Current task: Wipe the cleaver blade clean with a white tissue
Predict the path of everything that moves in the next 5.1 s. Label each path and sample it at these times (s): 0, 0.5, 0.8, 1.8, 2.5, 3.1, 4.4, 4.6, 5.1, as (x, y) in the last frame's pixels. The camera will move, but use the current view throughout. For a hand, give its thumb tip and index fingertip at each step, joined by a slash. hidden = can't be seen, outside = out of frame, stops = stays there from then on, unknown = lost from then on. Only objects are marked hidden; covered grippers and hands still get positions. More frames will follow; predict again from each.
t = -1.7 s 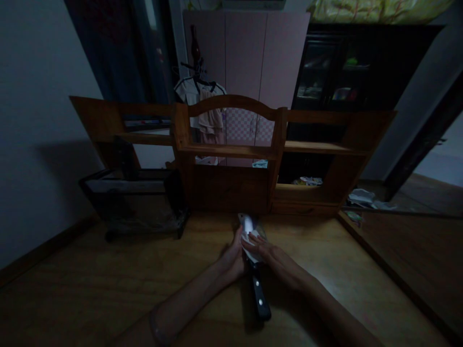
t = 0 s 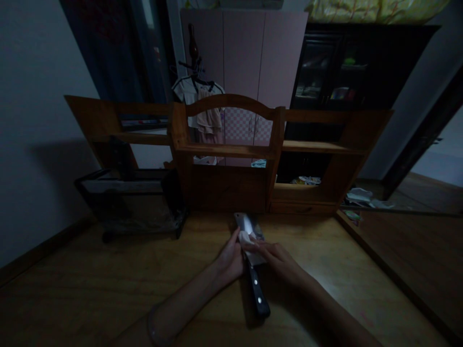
white tissue: (249, 245) (247, 243) (251, 245) (243, 242) (252, 234) (246, 239) (245, 243) (246, 242) (253, 236)
right hand: (258, 247)/(246, 243) (260, 253)/(244, 246) (266, 255)/(255, 245) (250, 258)/(238, 242) (256, 247)/(245, 233) (246, 265)/(241, 235) (245, 267)/(239, 239) (248, 263)/(239, 241) (255, 255)/(247, 235)

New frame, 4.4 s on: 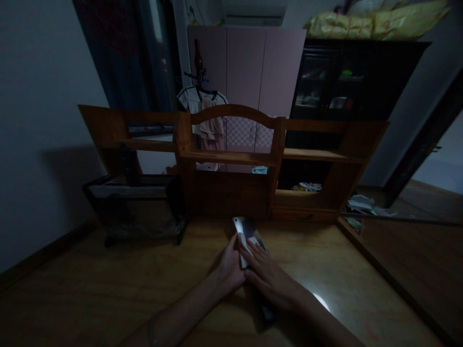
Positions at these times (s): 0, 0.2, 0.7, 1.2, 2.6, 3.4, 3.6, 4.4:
steel cleaver with black handle: (252, 262) (253, 262) (253, 264) (255, 267) (254, 266) (256, 271) (258, 273) (254, 267)
white tissue: (247, 250) (248, 249) (255, 243) (259, 242) (262, 238) (270, 235) (275, 232) (253, 245)
left hand: (243, 233)/(260, 240) (244, 234)/(259, 238) (242, 233)/(263, 238) (248, 234)/(270, 243) (246, 234)/(267, 241) (271, 265)/(275, 255) (273, 283)/(276, 261) (267, 272)/(270, 251)
right hand: (247, 275)/(241, 246) (250, 270)/(241, 248) (256, 263)/(248, 242) (255, 264)/(253, 236) (259, 257)/(254, 234) (266, 249)/(262, 228) (270, 244)/(267, 224) (253, 267)/(247, 239)

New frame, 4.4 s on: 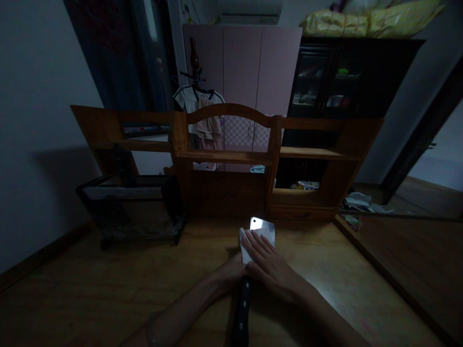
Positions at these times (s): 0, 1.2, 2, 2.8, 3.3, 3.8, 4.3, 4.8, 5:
steel cleaver with black handle: (252, 266) (255, 271) (253, 263) (256, 267) (256, 265) (257, 269) (258, 273) (257, 270) (256, 268)
white tissue: (250, 244) (272, 233) (255, 240) (273, 228) (262, 241) (265, 235) (268, 230) (271, 231) (266, 235)
left hand: (264, 270)/(267, 249) (267, 290)/(273, 258) (263, 280)/(270, 261) (267, 283)/(271, 258) (263, 274)/(268, 249) unknown
right hand: (250, 266)/(244, 238) (262, 250)/(265, 224) (252, 264)/(250, 234) (264, 244)/(269, 221) (260, 253)/(254, 235) unknown

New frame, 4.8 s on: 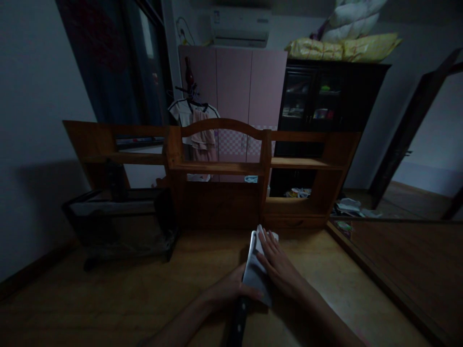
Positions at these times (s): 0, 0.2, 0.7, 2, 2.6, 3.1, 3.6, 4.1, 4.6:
steel cleaver with black handle: (252, 283) (250, 281) (248, 282) (247, 281) (245, 277) stops
white tissue: (265, 242) (261, 246) (249, 258) (262, 243) (253, 250) (253, 255) (258, 247) (257, 244) (242, 256)
left hand: (263, 300)/(267, 270) (262, 295)/(267, 269) (259, 290)/(265, 264) (257, 289)/(262, 269) (255, 280)/(256, 259) (254, 281)/(255, 258) (259, 282)/(262, 260) (260, 290)/(263, 268) (257, 289)/(261, 269)
right hand: (260, 256)/(261, 232) (256, 263)/(254, 238) (252, 271)/(244, 250) (260, 252)/(256, 240) (258, 255)/(251, 245) (261, 252)/(256, 264) (258, 256)/(250, 243) (256, 260)/(250, 241) (251, 268)/(239, 252)

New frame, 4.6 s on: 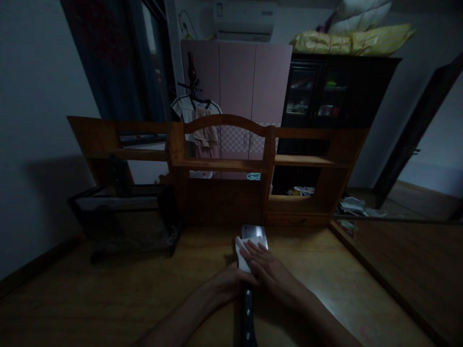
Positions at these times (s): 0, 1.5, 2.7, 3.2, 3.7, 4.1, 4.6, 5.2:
steel cleaver with black handle: (250, 274) hidden (235, 285) (234, 278) (234, 271) (251, 271) (257, 264) (255, 262)
white tissue: (245, 253) (242, 261) (276, 245) (272, 245) (272, 247) (286, 243) (293, 239) (274, 227)
right hand: (254, 265)/(242, 249) (257, 257)/(244, 263) (289, 238)/(282, 233) (283, 240)/(274, 230) (264, 248)/(264, 241) (279, 241)/(280, 240) (287, 237)/(289, 233) (273, 241)/(269, 224)

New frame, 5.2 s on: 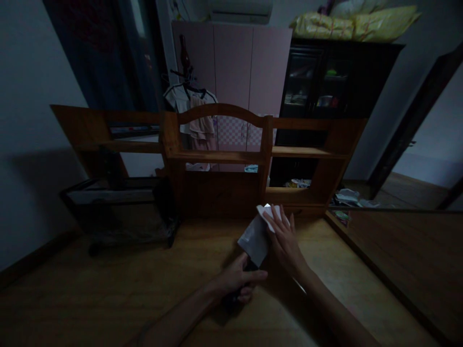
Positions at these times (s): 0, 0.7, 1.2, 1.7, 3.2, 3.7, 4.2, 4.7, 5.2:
steel cleaver with black handle: (252, 251) (256, 252) (261, 264) hidden (253, 272) (255, 269) (256, 265) stops
white tissue: (271, 217) (253, 237) (255, 251) (251, 242) (247, 240) (241, 236) (248, 243) (255, 250) (248, 240)
left hand: (267, 275)/(261, 261) (257, 249)/(260, 276) (233, 228)/(235, 235) (255, 259)/(261, 241) (257, 259)/(263, 241) (252, 252)/(254, 235) (259, 260)/(263, 244) (265, 278)/(271, 253) (259, 261)/(261, 243)
right hand: (270, 231)/(265, 215) (269, 226)/(263, 231) (265, 234)/(264, 240) unknown

